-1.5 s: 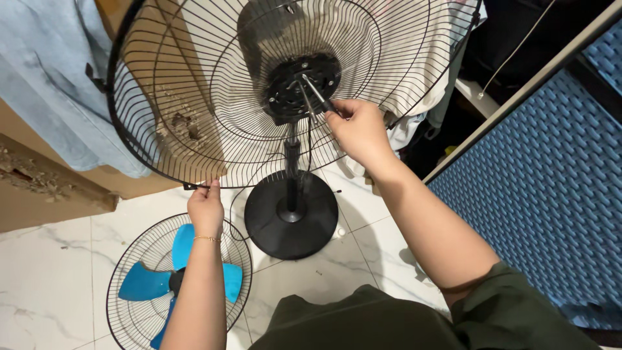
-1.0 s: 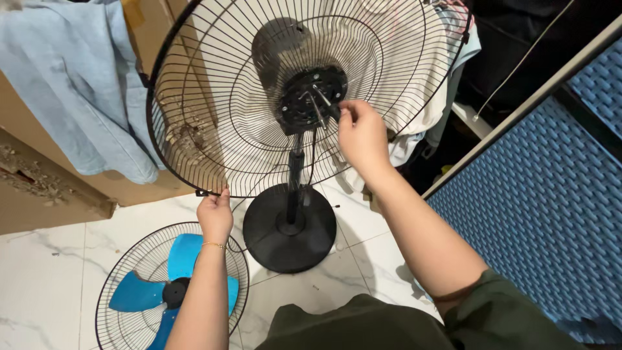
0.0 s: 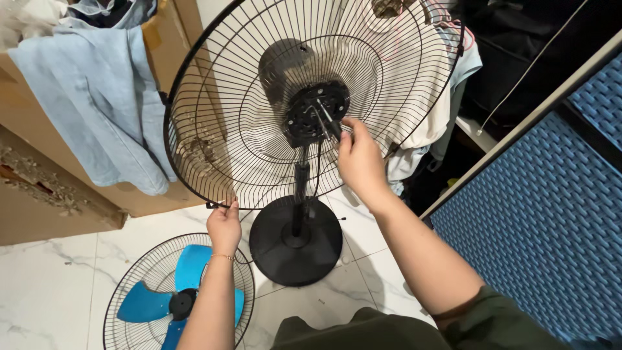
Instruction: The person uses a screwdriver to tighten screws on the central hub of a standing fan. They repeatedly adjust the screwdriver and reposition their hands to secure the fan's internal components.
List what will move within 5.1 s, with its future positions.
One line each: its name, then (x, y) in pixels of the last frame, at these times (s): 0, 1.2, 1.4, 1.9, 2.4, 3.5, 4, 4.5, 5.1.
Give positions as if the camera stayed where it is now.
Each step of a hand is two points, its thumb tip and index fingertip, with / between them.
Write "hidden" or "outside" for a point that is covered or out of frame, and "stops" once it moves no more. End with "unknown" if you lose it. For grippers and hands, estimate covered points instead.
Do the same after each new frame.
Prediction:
left hand: (235, 204)/(236, 201) (234, 206)/(235, 204) (235, 206)/(237, 205) (236, 205)/(238, 209) (236, 206)/(236, 219) (235, 205)/(237, 215) (233, 206)/(234, 216) (232, 205)/(232, 212) (231, 203)/(229, 218)
right hand: (344, 136)/(346, 124) (336, 140)/(346, 123) (342, 147)/(348, 125) (344, 139)/(352, 120) (342, 141)/(354, 137) (342, 140)/(353, 129) (348, 129)/(357, 124) (344, 136)/(353, 121) (341, 141)/(354, 127)

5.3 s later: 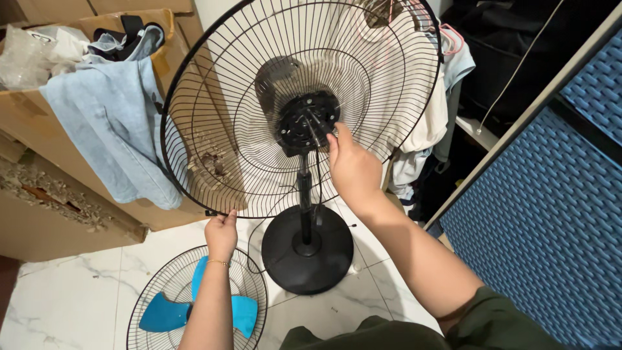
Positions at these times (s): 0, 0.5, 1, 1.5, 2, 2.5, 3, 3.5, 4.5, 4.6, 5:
black-handled screwdriver: (325, 129) (322, 130) (324, 131) (325, 134) (325, 128) (334, 119) (332, 126) (339, 127) stops
black standing fan head with rear wire guard: (307, 120) (308, 118) (308, 120) (307, 121) (307, 120) (300, 122) (286, 128) stops
left hand: (234, 211)/(233, 224) (233, 210)/(234, 223) (233, 211)/(233, 223) (233, 210)/(233, 219) (233, 211)/(232, 224) (228, 212)/(229, 212) (227, 220)/(227, 217) (227, 220)/(228, 219) (224, 218)/(229, 224) (223, 219)/(228, 222) (217, 218)/(221, 224)
right hand: (328, 138)/(338, 127) (327, 149)/(333, 137) (325, 143)/(335, 131) (327, 151)/(342, 142) (325, 136)/(336, 128) (344, 129)/(344, 113) (332, 150)/(340, 126) (345, 139)/(351, 137) (358, 134)/(355, 129) (358, 135)/(354, 131) (350, 143)/(352, 135)

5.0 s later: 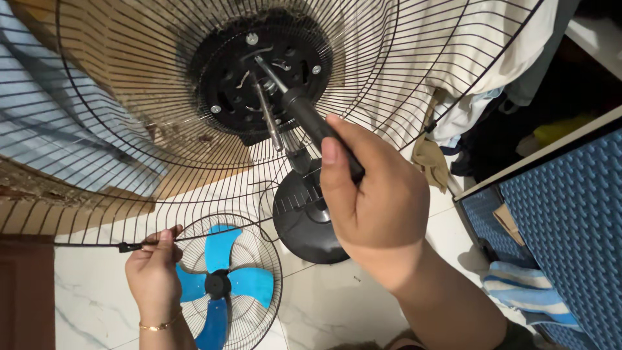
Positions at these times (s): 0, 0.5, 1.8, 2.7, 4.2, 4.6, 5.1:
black-handled screwdriver: (300, 106) (302, 110) (297, 125) (339, 127) (563, 47) (553, 42) (543, 51)
black standing fan head with rear wire guard: (262, 78) (265, 76) (275, 88) (276, 89) (266, 67) (267, 72) (284, 96)
left hand: (165, 232)/(175, 237) (176, 223)/(180, 226) (189, 207)/(202, 199) (190, 205)/(202, 199) (190, 205)/(206, 200) (194, 200)/(212, 195) (205, 204)/(216, 197)
right hand: (326, 147)/(335, 122) (328, 152)/(330, 127) (311, 161)/(327, 131) (353, 157)/(364, 133) (554, 90)/(521, 67) (548, 86)/(510, 75) (534, 93)/(495, 96)

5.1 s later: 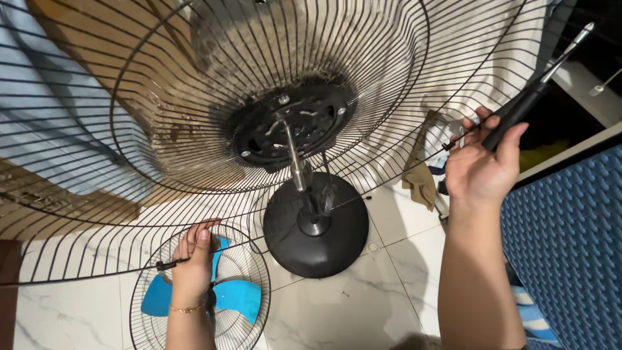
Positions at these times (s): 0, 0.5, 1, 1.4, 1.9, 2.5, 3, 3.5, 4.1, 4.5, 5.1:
black-handled screwdriver: (535, 91) (550, 94) (546, 86) (546, 83) (538, 82) (525, 86) (514, 90) (536, 91) (447, 240) (402, 282) (366, 309)
black standing fan head with rear wire guard: (292, 123) (276, 108) (273, 102) (269, 99) (275, 101) (275, 107) (277, 122) (275, 118) (273, 123) stops
small silver screws: hidden hidden hidden hidden hidden hidden hidden hidden hidden (274, 311) (261, 311)
left hand: (205, 230)/(216, 222) (197, 225)/(208, 218) (195, 225)/(209, 219) (194, 229)/(206, 224) (194, 231)/(211, 223) (191, 227)/(209, 218) (194, 227)/(212, 217) (197, 227)/(200, 218) (229, 296)/(250, 271) (252, 310)/(271, 251) (252, 303)/(257, 255)
right hand: (527, 128)/(491, 129) (541, 133)/(500, 131) (541, 126)/(511, 113) (544, 123)/(515, 109) (536, 121)/(503, 114) (524, 121)/(485, 126) (507, 120)/(474, 121) (513, 119)/(489, 113) (451, 268)/(437, 253) (403, 314)/(401, 304) (383, 345)/(381, 316)

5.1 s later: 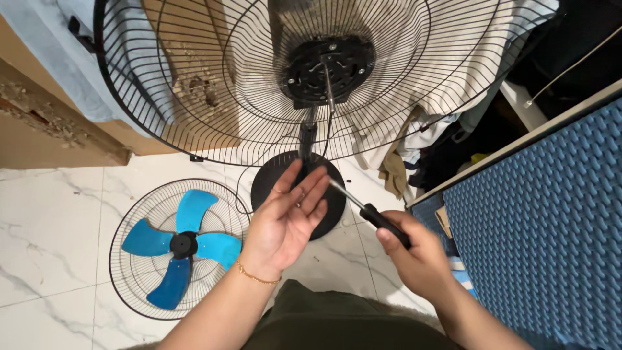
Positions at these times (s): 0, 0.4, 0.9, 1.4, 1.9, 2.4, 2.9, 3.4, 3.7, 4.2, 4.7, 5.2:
black-handled screwdriver: (370, 214) (311, 247) (362, 231) (430, 228) (391, 224) (406, 189) (409, 152) (396, 108) (376, 99) (381, 95) (375, 96) (371, 91)
black standing fan head with rear wire guard: (327, 70) (327, 70) (327, 70) (327, 70) (327, 70) (327, 70) (327, 70) (338, 60) (331, 56) (339, 58) (340, 64) (341, 65)
small silver screws: (297, 204) (261, 244) hidden hidden hidden hidden hidden hidden hidden hidden hidden hidden
left hand: (294, 195)/(298, 166) (255, 232)/(267, 224) (272, 245)/(280, 229) (325, 232)/(330, 217) (277, 249)/(283, 237) (268, 215)/(268, 206) (289, 174)/(288, 155) (288, 159)/(302, 155) (293, 158)/(310, 157) (298, 158)/(313, 156) stops
right hand: (380, 235)/(379, 221) (324, 253)/(315, 263) (376, 239)/(365, 248) (441, 234)/(427, 242) (402, 228)/(386, 233) (417, 198)/(397, 203) (417, 172)/(416, 155) (397, 125)/(406, 106) (379, 115)/(387, 97) (383, 109)/(394, 94) (378, 109)/(387, 97) (377, 109)/(380, 91)

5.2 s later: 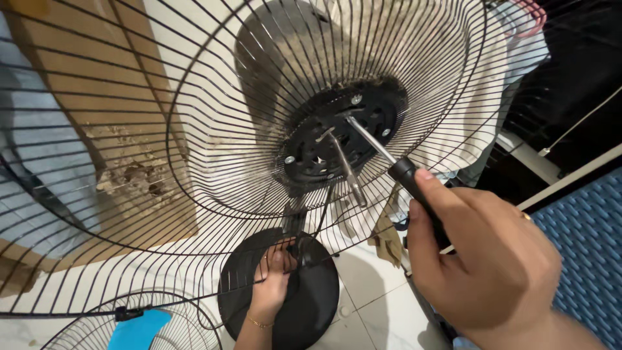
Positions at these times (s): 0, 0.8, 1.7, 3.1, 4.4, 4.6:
black-handled screwdriver: (404, 173) (393, 172) (377, 163) (370, 155) (362, 136) (361, 134)
black standing fan head with rear wire guard: (340, 135) (337, 132) (330, 127) (328, 121) (317, 118) (316, 118)
right hand: (418, 202)/(425, 174) (401, 198)/(408, 177) (384, 196)/(385, 173) (379, 195)/(382, 154) (381, 181)/(378, 134) (384, 168)/(374, 123)

